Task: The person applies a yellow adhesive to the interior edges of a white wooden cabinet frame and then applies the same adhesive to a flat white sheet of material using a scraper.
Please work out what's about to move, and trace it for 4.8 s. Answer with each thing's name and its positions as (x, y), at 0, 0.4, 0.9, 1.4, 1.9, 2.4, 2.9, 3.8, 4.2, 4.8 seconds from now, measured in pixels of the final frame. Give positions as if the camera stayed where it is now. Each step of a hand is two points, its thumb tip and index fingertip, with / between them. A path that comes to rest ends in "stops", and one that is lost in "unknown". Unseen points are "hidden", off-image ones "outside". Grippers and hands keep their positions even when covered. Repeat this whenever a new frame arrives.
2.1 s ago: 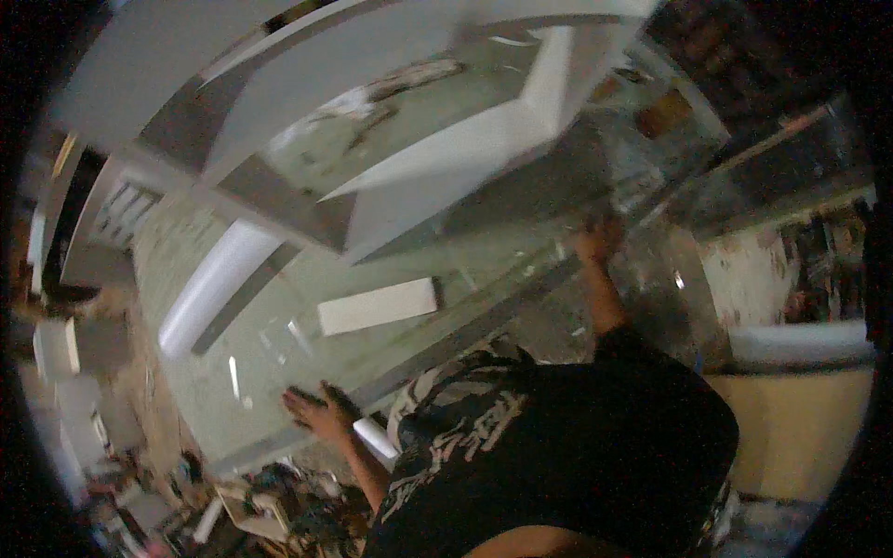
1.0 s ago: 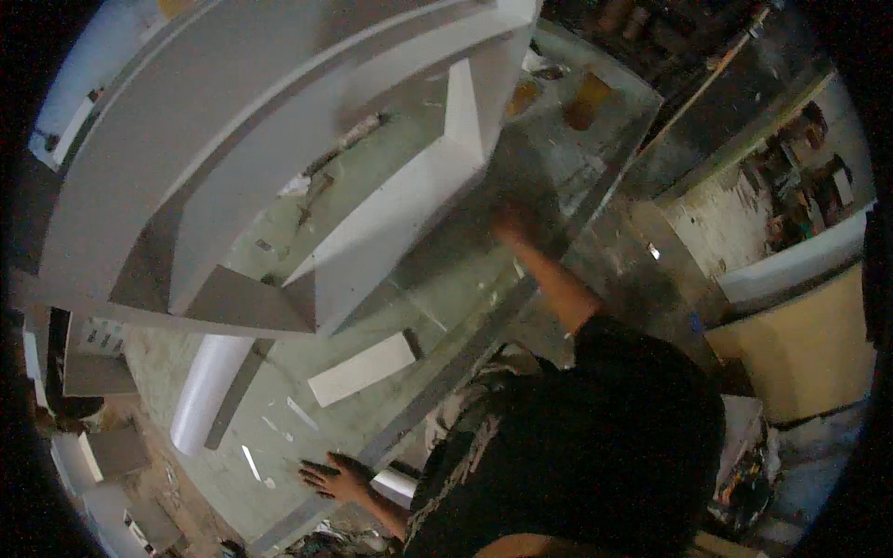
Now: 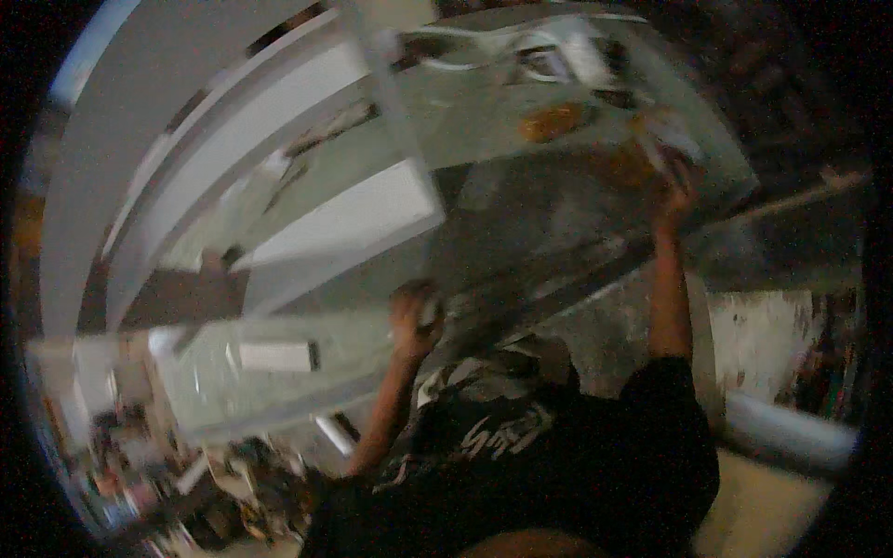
cut plastic bottle of yellow glue: (636, 160) (513, 256) (369, 364) (442, 359) (437, 336) (364, 314) (338, 339) (261, 383) (261, 385) (280, 376)
white glue-stained scraper: (667, 141) (584, 214) (452, 291) (560, 213) (622, 169) (552, 199) (503, 238) (390, 362) (367, 360) (364, 357)
left hand: (439, 304)/(433, 284) (551, 281)/(523, 223) (478, 328)/(426, 287) (495, 345)/(457, 293) (471, 337)/(434, 292) (391, 321)/(368, 299) (411, 331)/(362, 301) (350, 373)/(317, 328) (349, 376)/(321, 327) (350, 376)/(331, 326)
right hand: (662, 171)/(664, 152) (594, 271)/(593, 237) (500, 333)/(482, 308) (598, 205)/(596, 196) (665, 155)/(665, 149) (582, 182)/(563, 171) (518, 229)/(498, 221) (394, 365)/(423, 334) (363, 360)/(394, 330) (364, 358)/(393, 329)

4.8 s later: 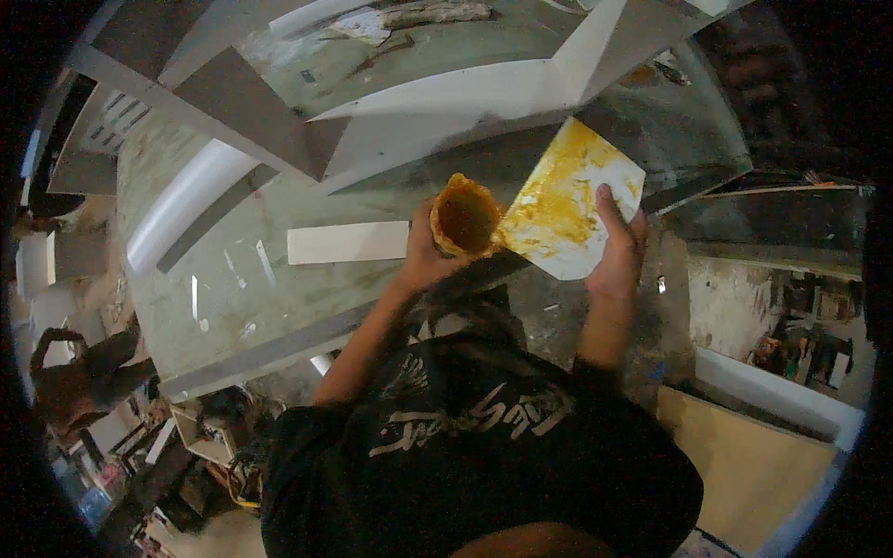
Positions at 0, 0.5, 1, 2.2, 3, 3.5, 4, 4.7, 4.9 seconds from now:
cut plastic bottle of yellow glue: (466, 219) (465, 223) (459, 223) (385, 216) (460, 227) (447, 193) (479, 82) stops
white glue-stained scraper: (572, 199) (568, 198) (585, 198) (489, 234) (528, 232) (519, 215) (566, 167) stops
left hand: (475, 255)/(448, 199) (473, 259)/(445, 196) (470, 258)/(441, 203) (326, 264)/(361, 158) (409, 288)/(447, 162) (409, 248)/(426, 139) (469, 112)/(461, 55) (479, 100)/(481, 55) (470, 100)/(476, 55)
right hand: (603, 188)/(605, 173) (598, 184)/(595, 168) (617, 188)/(617, 173) (512, 202)/(500, 191) (549, 203)/(527, 187) (537, 186)/(528, 178) (583, 152)/(577, 149) (580, 160)/(576, 157) (582, 159)/(577, 156)

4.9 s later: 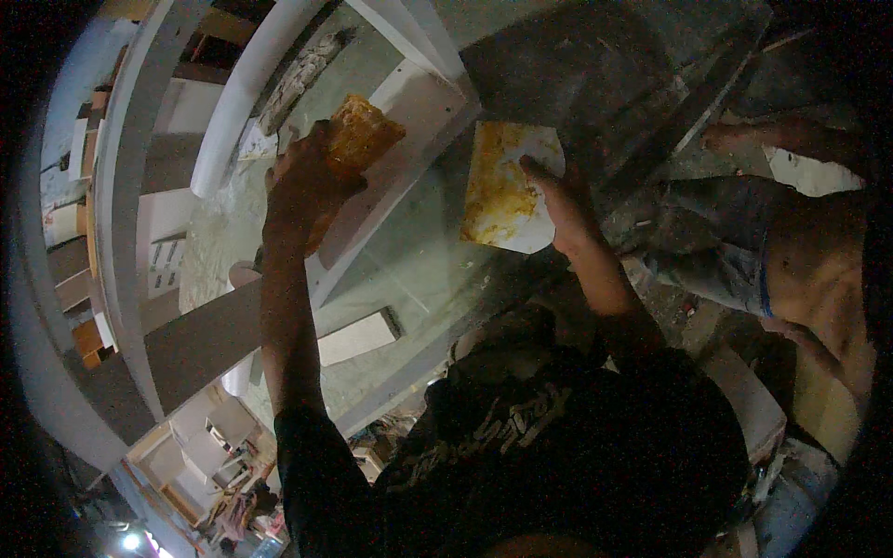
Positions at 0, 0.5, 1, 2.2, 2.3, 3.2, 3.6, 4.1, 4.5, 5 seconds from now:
cut plastic bottle of yellow glue: (353, 148) (353, 152) (355, 148) (354, 163) (353, 163) (348, 152) (308, 222) (304, 310) (313, 327) (311, 326)
white glue-stained scraper: (512, 187) (513, 188) (517, 186) (547, 128) (547, 127) (548, 123) (549, 121) (554, 117) (567, 112) (363, 264)
left hand: (356, 183)/(331, 128) (359, 188)/(330, 130) (359, 183)/(332, 126) (363, 191)/(337, 132) (363, 192)/(336, 132) (363, 185)/(335, 133) (325, 240)/(295, 202) (322, 311)/(289, 289) (325, 318)/(289, 313) (330, 324)/(291, 317)
right hand: (523, 161)/(526, 149) (525, 162)/(525, 155) (529, 160)/(527, 154) (555, 120)/(561, 119) (556, 119)/(562, 119) (561, 115)/(570, 115) (564, 110)/(584, 109) (567, 85)/(599, 98) (580, 102)/(587, 98) (367, 263)/(372, 248)

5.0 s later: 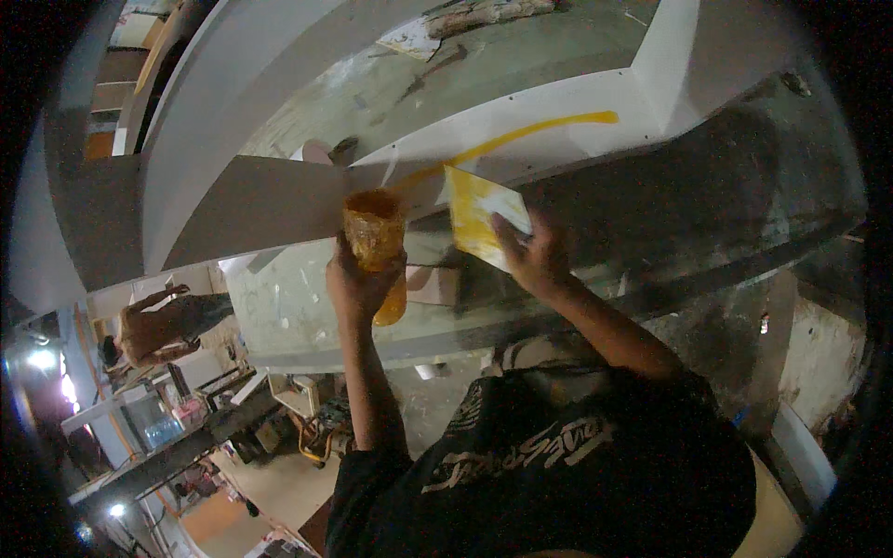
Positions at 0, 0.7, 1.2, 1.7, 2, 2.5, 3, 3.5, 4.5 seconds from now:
cut plastic bottle of yellow glue: (377, 247) (355, 278) (306, 318) (273, 289) (282, 277) (285, 286) (299, 278) (296, 280) (298, 286)
white glue-stained scraper: (487, 218) (598, 91) (644, 134) (385, 125) (410, 147) (467, 75) (571, 107) (615, 126) (606, 161)
left hand: (401, 256)/(359, 226) (379, 295)/(346, 270) (339, 328)/(307, 304) (287, 277)/(255, 284) (309, 262)/(275, 263) (330, 272)/(298, 266) (352, 267)/(329, 261) (346, 269)/(333, 264) (367, 318)/(348, 317)
right hand: (496, 220)/(501, 208) (635, 100)/(631, 87) (683, 142)/(688, 130) (390, 94)/(397, 77) (400, 128)/(418, 114) (466, 55)/(463, 30) (578, 95)/(571, 101) (635, 146)/(606, 117) (619, 181)/(589, 149)

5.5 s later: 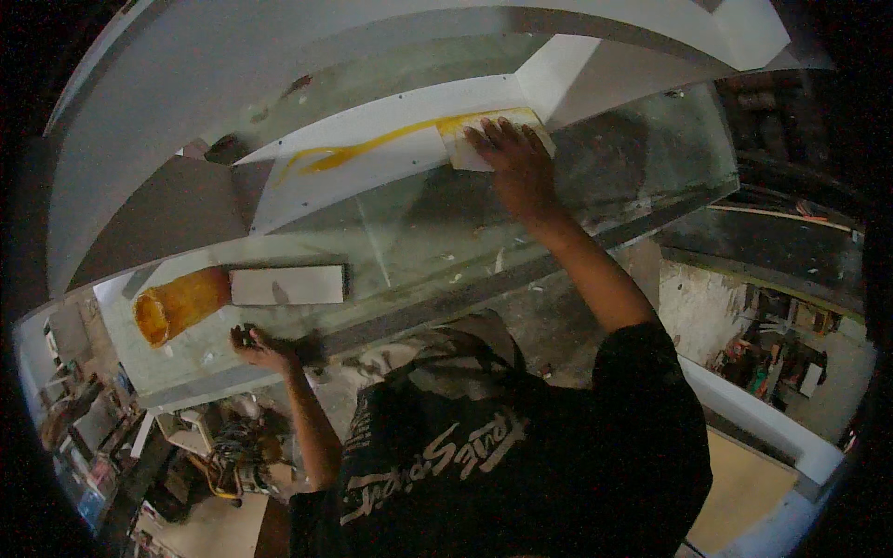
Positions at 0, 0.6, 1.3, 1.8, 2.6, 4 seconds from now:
white glue-stained scraper: (488, 139) (487, 139) (488, 136) (485, 116) (400, 99) (270, 158)
left hand: (250, 328)/(236, 328) (253, 327)/(236, 328) (254, 327)/(235, 331) (256, 324)/(238, 328) (261, 321)/(243, 327) (268, 319)/(245, 321)
right hand: (497, 156)/(474, 129) (498, 161)/(471, 128) (507, 156)/(475, 131) (524, 126)/(493, 106) (433, 102)/(417, 87) (292, 169)/(265, 159)

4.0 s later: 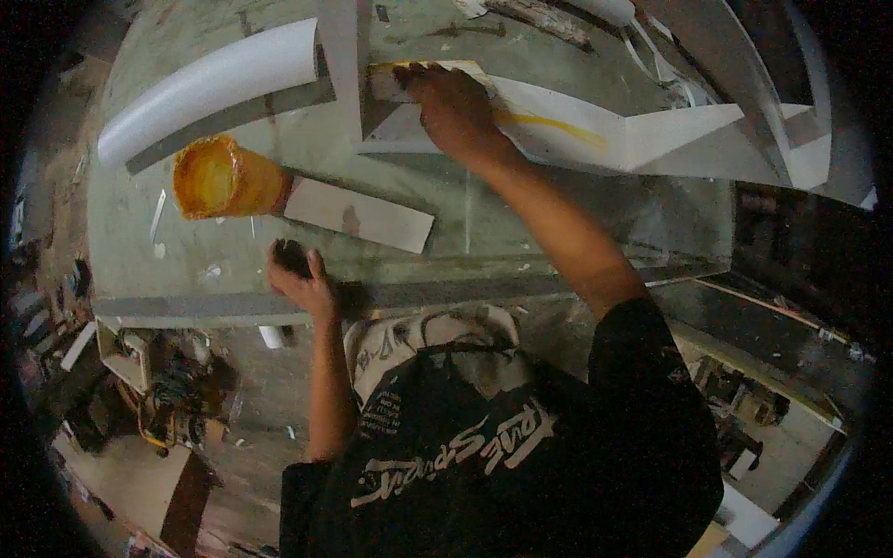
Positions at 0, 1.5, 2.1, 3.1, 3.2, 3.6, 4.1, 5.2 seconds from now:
white glue-stained scraper: (416, 80) (415, 154) (482, 102) (415, 82) (416, 78) (404, 150) (493, 74) (466, 104)
right hand: (434, 102)/(407, 78) (423, 174)/(404, 157) (519, 113)/(493, 93) (442, 99)/(414, 77) (426, 100)/(402, 80) (419, 171)/(412, 160) (524, 101)/(497, 74) (491, 121)/(470, 102)

